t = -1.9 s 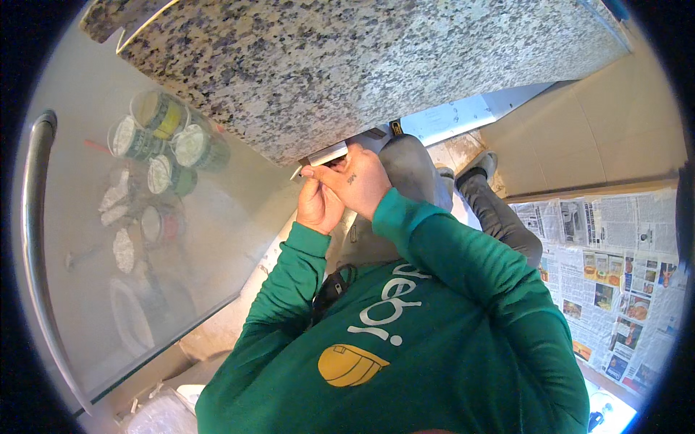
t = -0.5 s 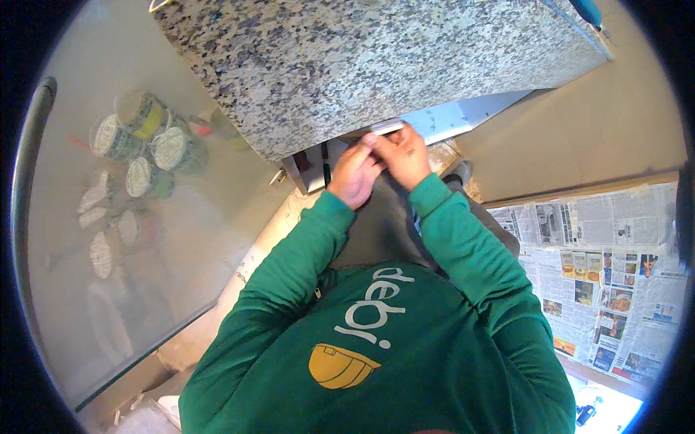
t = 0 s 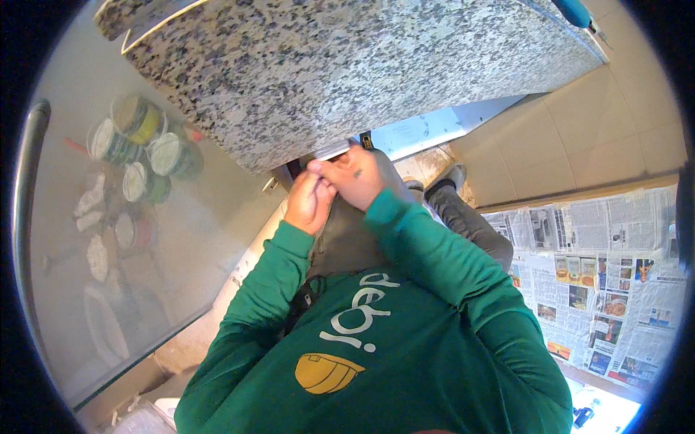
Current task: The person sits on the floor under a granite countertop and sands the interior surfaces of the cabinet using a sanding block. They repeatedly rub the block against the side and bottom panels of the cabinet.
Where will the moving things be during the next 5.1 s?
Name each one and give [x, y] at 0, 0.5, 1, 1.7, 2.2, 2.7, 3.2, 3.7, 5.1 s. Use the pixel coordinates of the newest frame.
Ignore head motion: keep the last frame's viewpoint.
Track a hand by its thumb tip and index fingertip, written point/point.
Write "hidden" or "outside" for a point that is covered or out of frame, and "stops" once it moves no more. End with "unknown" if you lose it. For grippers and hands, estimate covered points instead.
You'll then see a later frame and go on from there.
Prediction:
wooden sanding block with dark sandpaper: [331, 153] [357, 143] [431, 115] [466, 108] [463, 203] [456, 217] [460, 216] [487, 210] [437, 201]
left hand: [313, 163]/[331, 155] [341, 152]/[357, 150] [418, 124]/[425, 121] [459, 111]/[463, 116] [405, 114]/[402, 110] [399, 117]/[403, 108] [456, 120]/[459, 114] [430, 162]/[434, 164] [300, 174]/[304, 164]
right hand: [314, 167]/[321, 160] [345, 154]/[345, 143] [422, 122]/[420, 121] [462, 109]/[454, 110] [484, 207]/[470, 207] [467, 219]/[460, 220] [470, 221]/[465, 219] [507, 248]/[498, 209] [474, 235]/[457, 194]

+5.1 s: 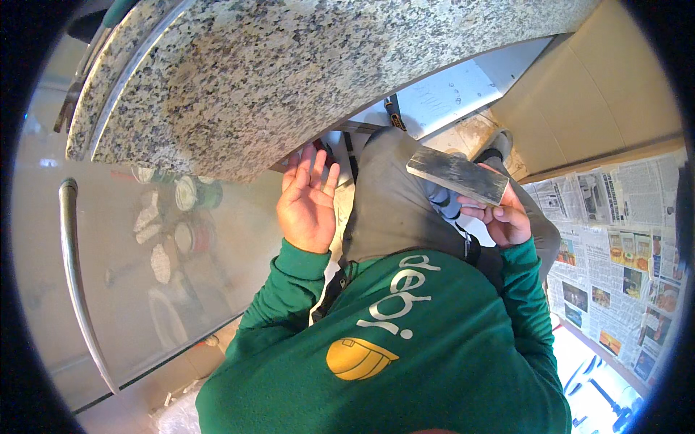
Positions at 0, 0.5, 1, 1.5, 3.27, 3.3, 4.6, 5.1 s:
wooden sanding block with dark sandpaper: [456, 176] [455, 176] [452, 180] [452, 180] [347, 146] [344, 145] [335, 137] [340, 135]
left hand: [298, 170]/[301, 160] [299, 163]/[301, 146] [289, 165]/[300, 144] [306, 143]/[314, 133] [324, 157]/[333, 151] [318, 156]/[327, 152] [310, 150]/[316, 142] [317, 149]/[321, 141]
right hand: [499, 211]/[481, 165] [496, 212]/[479, 166] [492, 213]/[476, 168] [491, 214]/[476, 170] [451, 161]/[432, 158] [455, 163]/[440, 160] [470, 209]/[471, 210] [468, 211]/[470, 210]

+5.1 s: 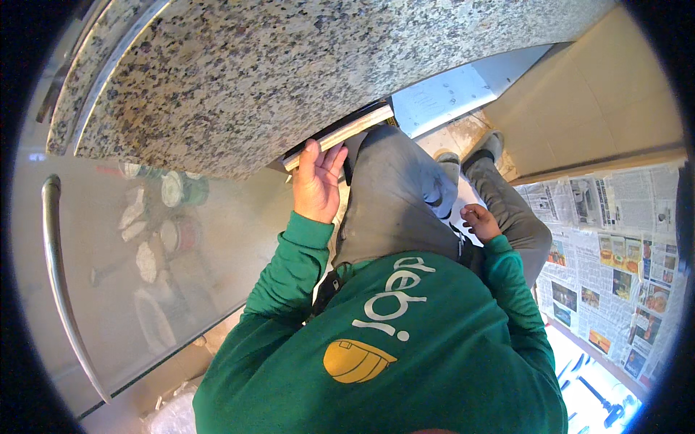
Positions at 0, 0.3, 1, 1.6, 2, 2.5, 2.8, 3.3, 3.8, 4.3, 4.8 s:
wooden sanding block with dark sandpaper: [338, 132] [385, 120] [338, 142] [333, 138] [358, 117] [341, 136] [414, 118] [420, 191] [469, 160] [448, 122] [446, 91]
left hand: [314, 146]/[317, 138] [349, 123]/[354, 116] [316, 152]/[323, 138] [307, 152]/[312, 133] [332, 132]/[334, 109] [314, 153]/[321, 132] [389, 123]/[402, 114] [409, 167]/[425, 149] [328, 143]/[331, 117] [287, 175]/[292, 149] [315, 165]/[318, 134]
right hand: [461, 211]/[462, 211] [461, 213]/[463, 211] [458, 213]/[462, 211] [458, 214]/[461, 213] [456, 215]/[459, 215] [453, 215]/[458, 215] [468, 201]/[465, 200] [450, 164]/[419, 183] [494, 147]/[458, 149] [466, 111]/[444, 106] [468, 83]/[453, 80]

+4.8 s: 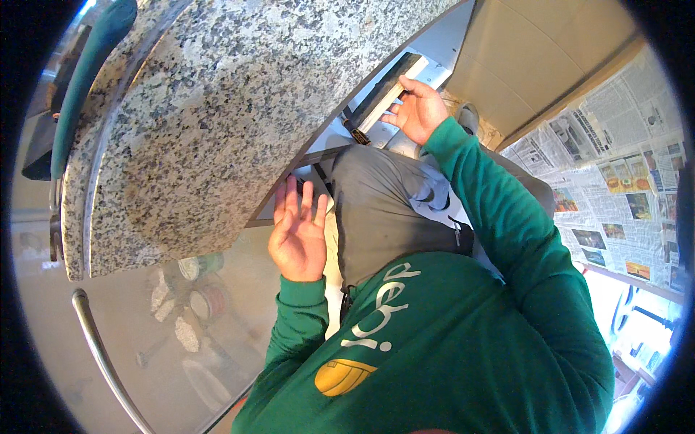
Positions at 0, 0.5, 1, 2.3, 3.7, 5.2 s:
wooden sanding block with dark sandpaper: [386, 93] [422, 92] [449, 92] [348, 119] [366, 103] [407, 137]
left hand: [285, 213]/[281, 184] [348, 115]/[347, 96] [407, 59]/[405, 47] [340, 167]/[338, 153] [347, 162]/[345, 147] [343, 159]/[336, 141]
right hand: [402, 76]/[389, 80] [435, 72]/[416, 74] [448, 83]/[434, 82] [383, 76]/[345, 79] [399, 68]/[363, 65] [439, 109]/[413, 112]

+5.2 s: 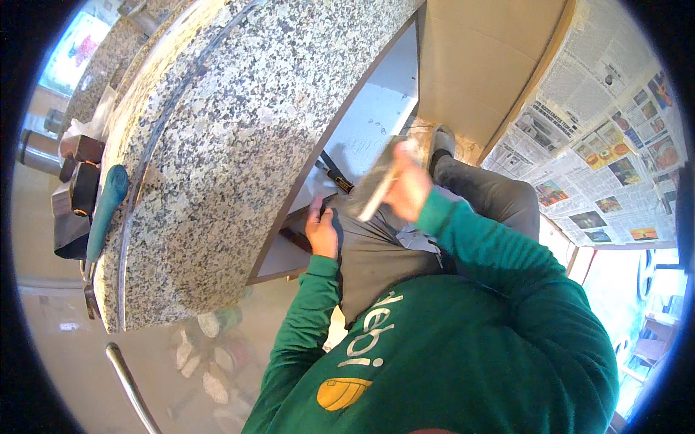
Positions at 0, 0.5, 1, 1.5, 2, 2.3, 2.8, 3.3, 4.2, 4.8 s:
wooden sanding block with dark sandpaper: [378, 179] [465, 203] [462, 205] [464, 208] [463, 208] [463, 210] stops
left hand: [328, 210]/[319, 194] [315, 164]/[317, 146] [368, 74]/[370, 68] [315, 203]/[311, 194] [263, 266]/[268, 247] [261, 269]/[279, 236] [263, 261]/[267, 233] [256, 273]/[261, 270] [259, 256]/[257, 246] [276, 232]/[275, 218]
right hand: [401, 146]/[378, 154] [482, 180]/[464, 184] [478, 181]/[462, 185] stops

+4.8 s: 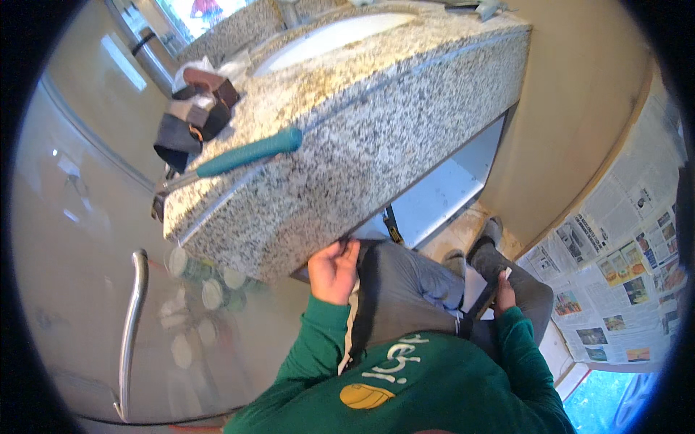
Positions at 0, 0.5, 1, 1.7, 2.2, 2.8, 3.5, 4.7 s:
wooden sanding block with dark sandpaper: [484, 298] [492, 294] [492, 295] [490, 295] [505, 285] [464, 251] [355, 286] hidden
left hand: [333, 245]/[337, 233] [339, 243]/[352, 236] [328, 255]/[342, 250] [381, 253]/[380, 253] [406, 263]/[398, 250] [458, 285]/[443, 253] [360, 298]/[352, 305] [345, 263]/[340, 279]
right hand: [505, 272]/[493, 276] [509, 271]/[494, 275] [506, 271]/[493, 276] [504, 271]/[491, 276] [528, 270]/[509, 268] [475, 254]/[471, 236] [531, 293]/[541, 284] [506, 290]/[508, 291]

